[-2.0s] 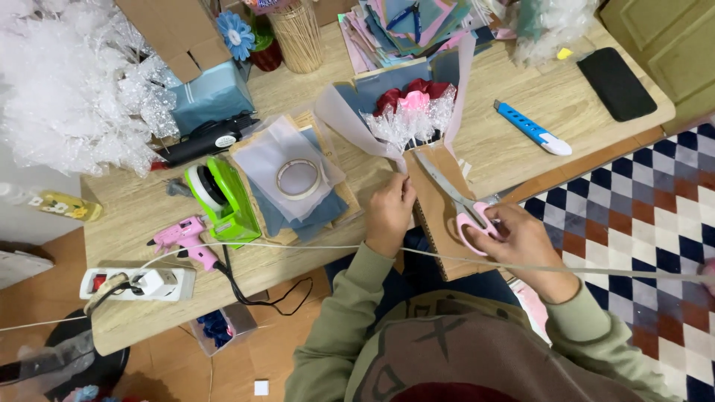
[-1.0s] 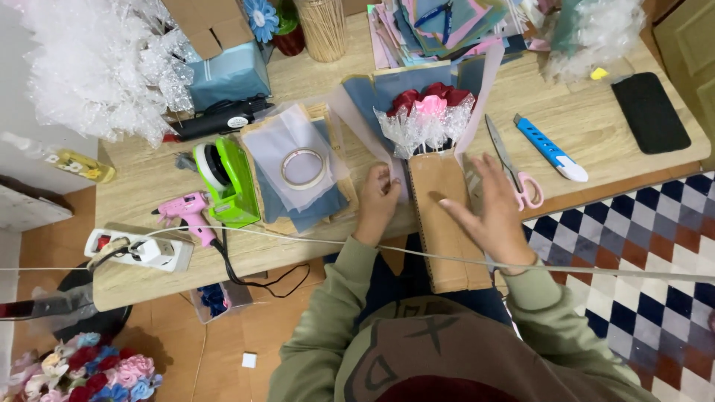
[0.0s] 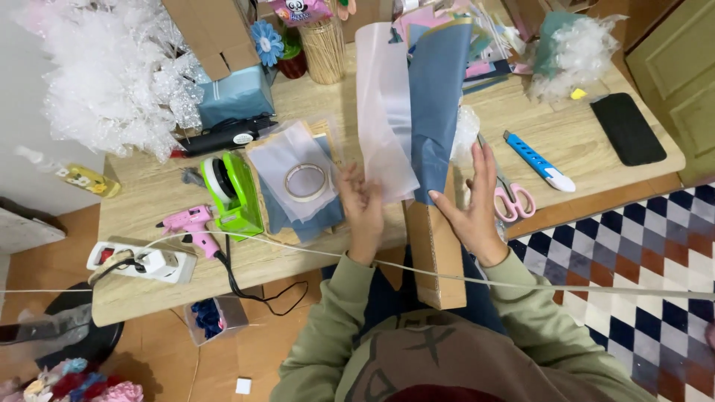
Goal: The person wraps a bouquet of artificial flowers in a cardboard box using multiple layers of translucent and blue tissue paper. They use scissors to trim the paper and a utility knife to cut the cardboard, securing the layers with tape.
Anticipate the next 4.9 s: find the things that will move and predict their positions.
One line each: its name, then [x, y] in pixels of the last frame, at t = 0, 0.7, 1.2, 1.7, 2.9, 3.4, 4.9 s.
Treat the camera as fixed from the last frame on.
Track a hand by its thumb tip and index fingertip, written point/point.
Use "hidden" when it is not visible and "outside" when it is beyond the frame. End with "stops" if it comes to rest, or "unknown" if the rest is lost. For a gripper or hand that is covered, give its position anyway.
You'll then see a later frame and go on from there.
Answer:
blue-wrapped bouquet with cardboard base: [435, 173] [441, 173] [441, 169] [442, 165] [436, 162] [435, 161] [443, 145]
translucent pale pink sheet: [383, 117] [382, 140] [378, 137] [377, 131] [369, 141] [373, 144] [372, 156]
left hand: [375, 181]/[355, 166] [393, 185]/[395, 183] [387, 181]/[389, 177] [379, 174]/[382, 175] [393, 173]/[398, 181] [384, 173]/[391, 178] [352, 185]/[359, 177]
right hand: [432, 191]/[478, 140] [427, 200]/[437, 166] [426, 199]/[426, 166] [426, 199]/[425, 167] [425, 197]/[418, 167] [424, 199]/[417, 169] [439, 187]/[432, 157]

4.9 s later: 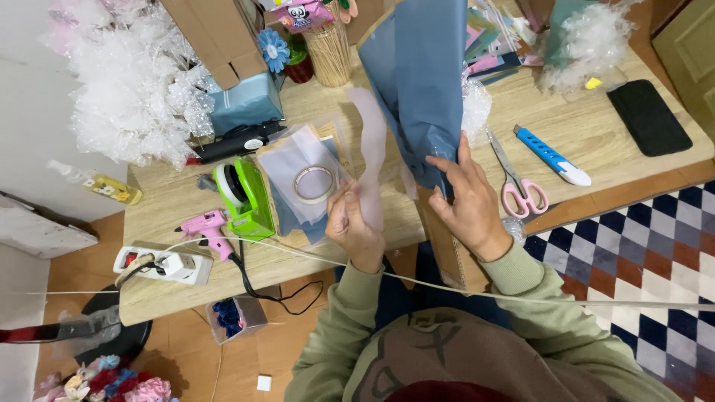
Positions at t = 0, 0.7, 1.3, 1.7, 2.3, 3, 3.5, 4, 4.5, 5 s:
blue-wrapped bouquet with cardboard base: [433, 151] [440, 124] [342, 222] stops
translucent pale pink sheet: [369, 162] [327, 158] [402, 141] [429, 137] [419, 169] [386, 209] [227, 256] [232, 266] [267, 232] [302, 235]
stack of blue, tan and translucent papers: [304, 185] [304, 185] [304, 185] [304, 185] [304, 185] [304, 185] [304, 185] [301, 188] [282, 185] [258, 181]
white tape roll: [314, 183] [314, 183] [314, 183] [314, 183] [314, 183] [314, 183] [314, 183] [303, 185] [291, 189] [274, 195]
left hand: [349, 191]/[356, 184] [310, 206]/[317, 197] [431, 242]/[432, 218] [423, 214]/[411, 190] [360, 199]/[368, 204] [327, 217]/[342, 220] [187, 297]/[202, 303] [189, 304]/[207, 308] [223, 266]/[232, 265] [236, 237]/[257, 241]
right hand: [438, 190]/[429, 161] [435, 169]/[426, 120] [411, 175]/[402, 165] [434, 167]/[420, 166] [462, 165]/[449, 163] [436, 191]/[430, 210] [323, 196]/[343, 182] [306, 190]/[330, 160] [298, 206]/[302, 209] [338, 191]/[337, 207]

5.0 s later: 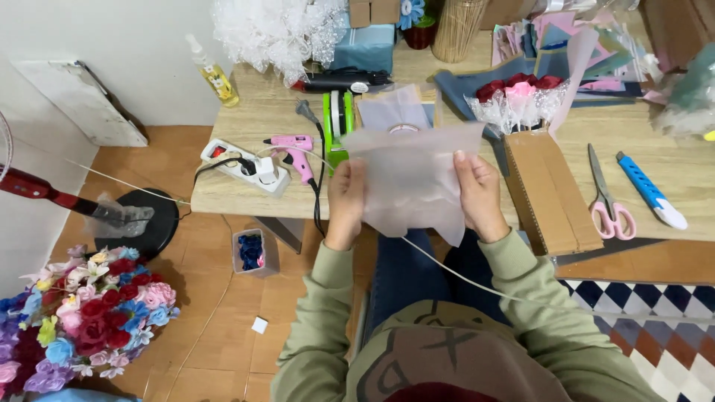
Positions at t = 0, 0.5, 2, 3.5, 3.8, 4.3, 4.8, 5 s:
translucent pale pink sheet: [411, 179] [409, 151] [353, 249] [430, 165] [417, 143] [415, 187] [419, 198] [419, 198]
stack of blue, tan and translucent papers: [395, 112] hidden [404, 140] [532, 57] [497, 55] [416, 129] [411, 132] [413, 135]
white tape roll: [404, 131] hidden [409, 139] [571, 23] [555, 25] [430, 126] [425, 132] [422, 137]
left hand: [354, 158]/[368, 170] [370, 172]/[378, 191] [310, 247]/[304, 252] [384, 154]/[379, 156] [379, 135]/[375, 136] [358, 130]/[366, 130] [366, 148]/[370, 132] [375, 143]/[373, 128]
right hand: [458, 149]/[452, 165] [477, 141]/[460, 155] [417, 139]/[441, 128] [573, 16]/outside [520, 47]/[524, 25] [422, 136]/[431, 125] [423, 141]/[436, 118] [424, 143]/[434, 117]

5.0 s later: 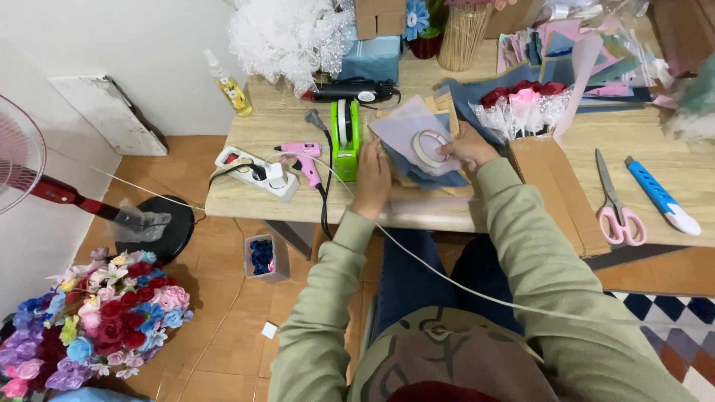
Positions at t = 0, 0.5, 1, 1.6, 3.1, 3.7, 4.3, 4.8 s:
blue-wrapped bouquet with cardboard base: [534, 143] [534, 143] [551, 134] [543, 150] [544, 161] [553, 164] [546, 172] [540, 166]
translucent pale pink sheet: [579, 84] [579, 84] [591, 83] [601, 79] [530, 152] [546, 154] [531, 114] [504, 127]
left hand: [383, 153]/[382, 139] [420, 208]/[427, 184] [422, 208]/[424, 174] [515, 200]/[509, 182] [573, 199]/[578, 168] [555, 147]/[552, 148] [525, 145]/[530, 148] [518, 144]/[514, 145]
right hand: [433, 153]/[444, 127] [434, 146]/[449, 123] [457, 120]/[473, 88] [539, 217]/[575, 166] [556, 222]/[584, 180] [569, 239]/[581, 198] [571, 240]/[568, 204] [589, 212]/[616, 173]

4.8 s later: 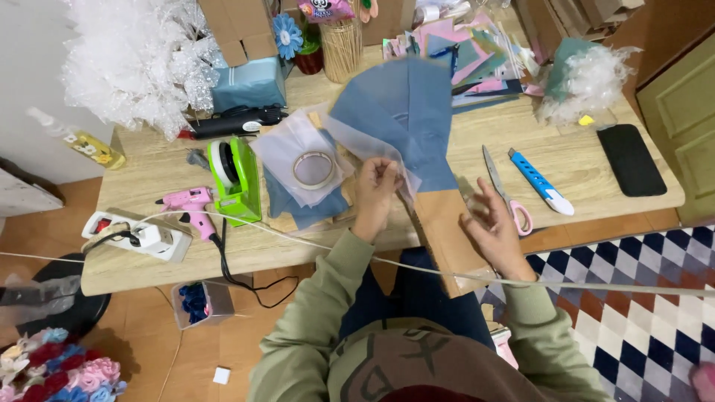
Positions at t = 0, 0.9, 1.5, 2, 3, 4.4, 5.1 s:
translucent pale pink sheet: [374, 151] [380, 167] [379, 161] [376, 160] [374, 175] [376, 192] [376, 170]
left hand: [393, 163]/[392, 163] [370, 175]/[362, 168] [380, 169]/[375, 166] [374, 170]/[366, 166] [381, 183]/[373, 177] [374, 212]/[374, 212] [346, 215]/[347, 216]
right hand: [465, 221]/[481, 180] [435, 171]/[433, 138] [412, 183]/[413, 156] [415, 182]/[412, 159] [405, 193]/[403, 186] [371, 189]/[374, 190] [380, 173]/[380, 171]

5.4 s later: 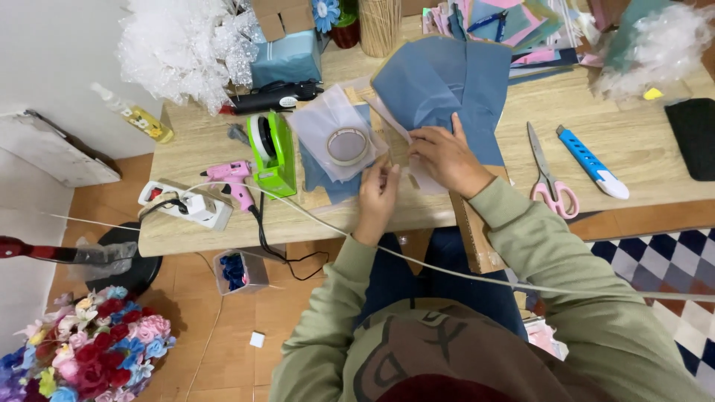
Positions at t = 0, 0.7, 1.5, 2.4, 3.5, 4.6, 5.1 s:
translucent pale pink sheet: [408, 145] [410, 155] [410, 155] [406, 153] [416, 148] [416, 152] [430, 141]
left hand: [395, 168]/[388, 159] [402, 163]/[406, 175] [398, 159]/[406, 168] [400, 185]/[393, 190] [412, 152]/[415, 165] [447, 187]/[441, 162] [451, 219]/[455, 180]
right hand: [414, 153]/[410, 153] [423, 163]/[422, 162] [419, 183]/[425, 176] [396, 149]/[397, 132] [442, 159]/[445, 159] [440, 192]/[436, 180] [530, 166]/[529, 165]

